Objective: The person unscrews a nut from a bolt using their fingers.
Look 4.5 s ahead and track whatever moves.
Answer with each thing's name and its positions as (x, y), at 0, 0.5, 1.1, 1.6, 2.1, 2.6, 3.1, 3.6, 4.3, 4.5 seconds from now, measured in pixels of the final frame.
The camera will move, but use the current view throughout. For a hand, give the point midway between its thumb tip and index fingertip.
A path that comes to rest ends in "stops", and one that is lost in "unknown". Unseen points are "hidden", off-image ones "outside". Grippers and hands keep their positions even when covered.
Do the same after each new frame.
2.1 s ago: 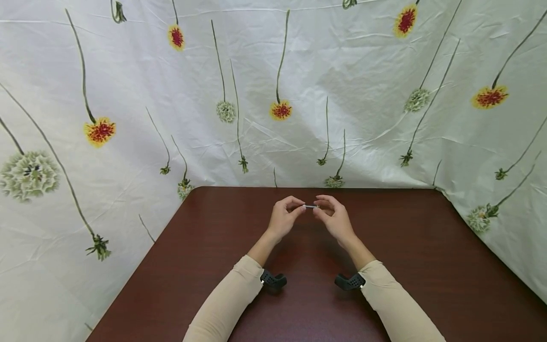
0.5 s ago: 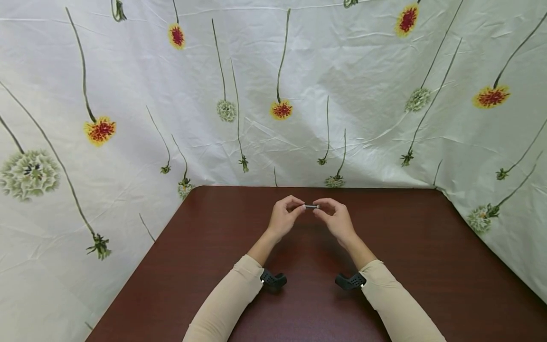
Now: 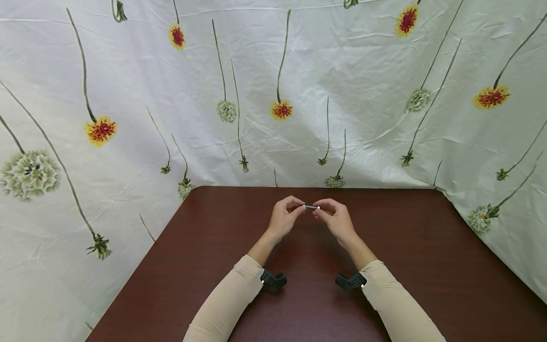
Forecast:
right hand: (303, 207) (304, 205) (304, 205) (303, 205) (304, 206) (306, 201) (306, 203) (305, 204) (310, 207) (313, 212)

